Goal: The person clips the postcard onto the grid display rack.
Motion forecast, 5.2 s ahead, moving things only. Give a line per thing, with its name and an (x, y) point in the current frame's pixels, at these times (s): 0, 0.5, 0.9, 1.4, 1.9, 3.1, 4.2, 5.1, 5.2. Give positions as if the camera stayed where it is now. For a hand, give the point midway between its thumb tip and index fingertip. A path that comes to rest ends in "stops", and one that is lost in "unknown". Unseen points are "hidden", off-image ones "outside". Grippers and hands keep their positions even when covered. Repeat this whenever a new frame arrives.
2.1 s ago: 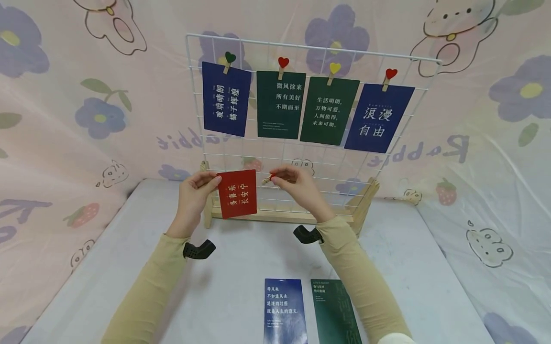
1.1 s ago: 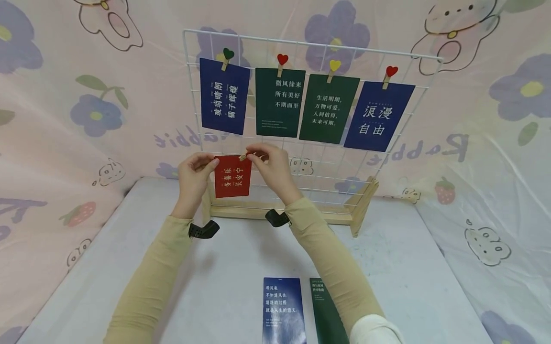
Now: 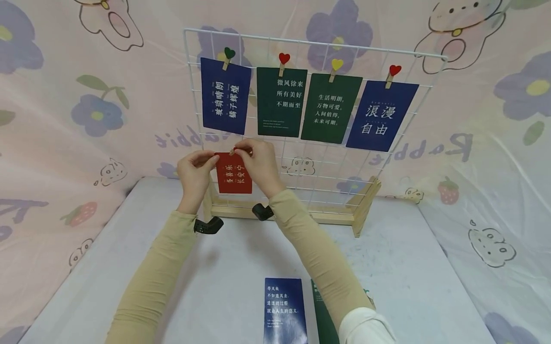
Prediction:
left hand: (217, 154) (218, 152) (217, 154) (217, 155) (217, 155) (221, 174) (253, 220) (269, 252) (269, 254)
right hand: (236, 147) (235, 147) (234, 149) (233, 149) (237, 149) (265, 173) (330, 201) (359, 241) (363, 247)

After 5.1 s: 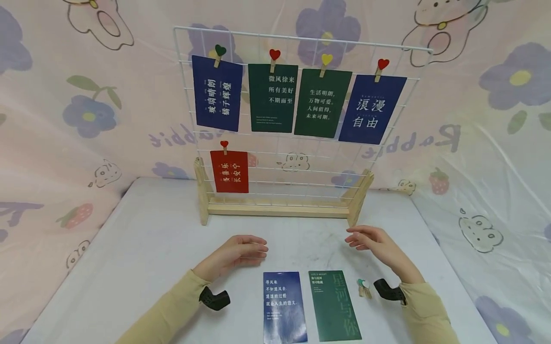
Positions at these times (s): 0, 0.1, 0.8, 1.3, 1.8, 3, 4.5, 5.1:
blue postcard with small white text: (284, 307) (284, 307) (284, 307) (284, 307) (284, 307) (285, 307) (280, 282) (278, 258)
white heart clothespin: (366, 290) (366, 290) (366, 290) (366, 290) (366, 290) (367, 287) (367, 271) (343, 245)
left hand: (266, 248) (265, 250) (265, 258) (264, 262) (266, 270) (267, 278) (263, 256) (258, 235)
right hand: (354, 234) (357, 239) (372, 262) (373, 274) (371, 283) (368, 286) (368, 269) (348, 243)

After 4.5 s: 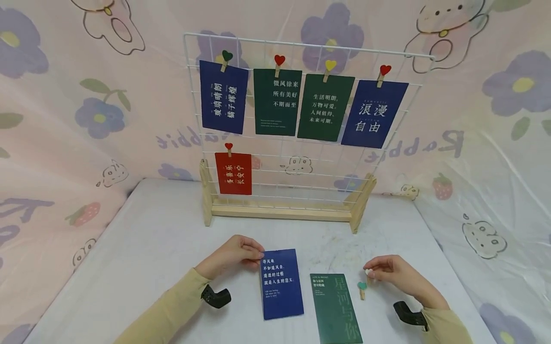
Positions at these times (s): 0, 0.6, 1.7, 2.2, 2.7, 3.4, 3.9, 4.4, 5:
blue postcard with small white text: (282, 284) (280, 259) (275, 238) (276, 232) (276, 227) (278, 221) (282, 210) (283, 190) (284, 179)
white heart clothespin: (368, 274) (345, 248) (322, 224) (317, 220) (312, 216) (304, 205) (301, 189) (304, 168) (301, 159)
left hand: (265, 257) (261, 236) (258, 216) (260, 211) (262, 206) (264, 202) (268, 189) (270, 172) (273, 161)
right hand: (370, 273) (350, 246) (327, 223) (323, 219) (317, 216) (309, 204) (308, 187) (312, 166) (309, 155)

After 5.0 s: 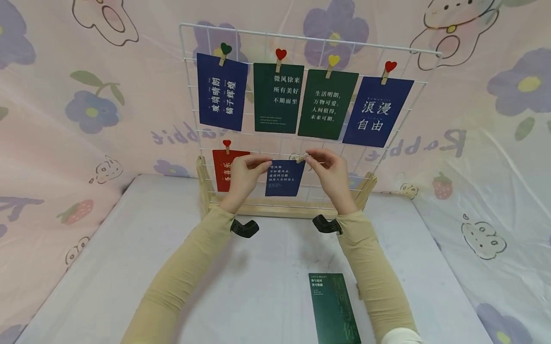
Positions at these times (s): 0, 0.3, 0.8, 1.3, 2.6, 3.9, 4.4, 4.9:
white heart clothespin: (301, 158) (299, 155) (295, 152) (292, 153) (287, 152) stops
left hand: (272, 160) (274, 157) (274, 154) (275, 153) (272, 153) (271, 168) (280, 192) (291, 232)
right hand: (310, 154) (307, 152) (304, 147) (300, 148) (294, 146) (307, 157) (315, 176) (334, 200)

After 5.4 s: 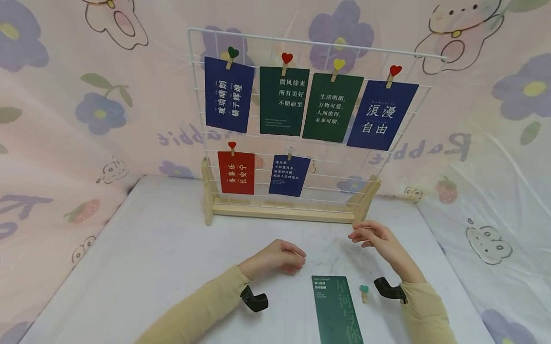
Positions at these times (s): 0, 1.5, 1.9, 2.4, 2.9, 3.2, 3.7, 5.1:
green postcard with faint large characters: (337, 311) (337, 311) (338, 311) (335, 303) (326, 290) (317, 281) (314, 260) (302, 228)
teal heart clothespin: (364, 292) (364, 292) (362, 291) (362, 288) (361, 276) (359, 268) (353, 250) (346, 224)
left hand: (307, 262) (318, 282) (318, 283) (316, 276) (307, 264) (302, 254) (296, 236) (288, 206)
right hand: (359, 231) (370, 288) (366, 291) (367, 287) (367, 277) (365, 266) (358, 248) (350, 223)

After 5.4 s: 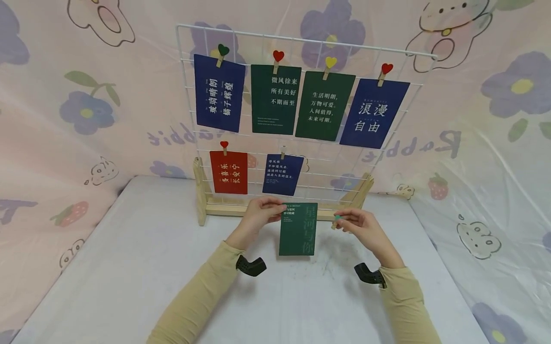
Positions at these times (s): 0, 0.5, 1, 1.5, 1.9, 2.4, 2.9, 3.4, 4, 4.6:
green postcard with faint large characters: (298, 229) (301, 228) (304, 221) (310, 212) (313, 205) (314, 196) (316, 190) (318, 184) stops
teal heart clothespin: (336, 221) (334, 216) (332, 209) (328, 198) (328, 186) (330, 178) (332, 171) (333, 165) (334, 161) (334, 159)
left hand: (286, 206) (289, 204) (292, 199) (299, 192) (304, 186) (306, 178) (311, 172) (313, 165) (315, 161) (312, 161)
right hand: (340, 219) (338, 213) (336, 208) (334, 195) (336, 184) (338, 175) (341, 168) (344, 163) (343, 158) (343, 157)

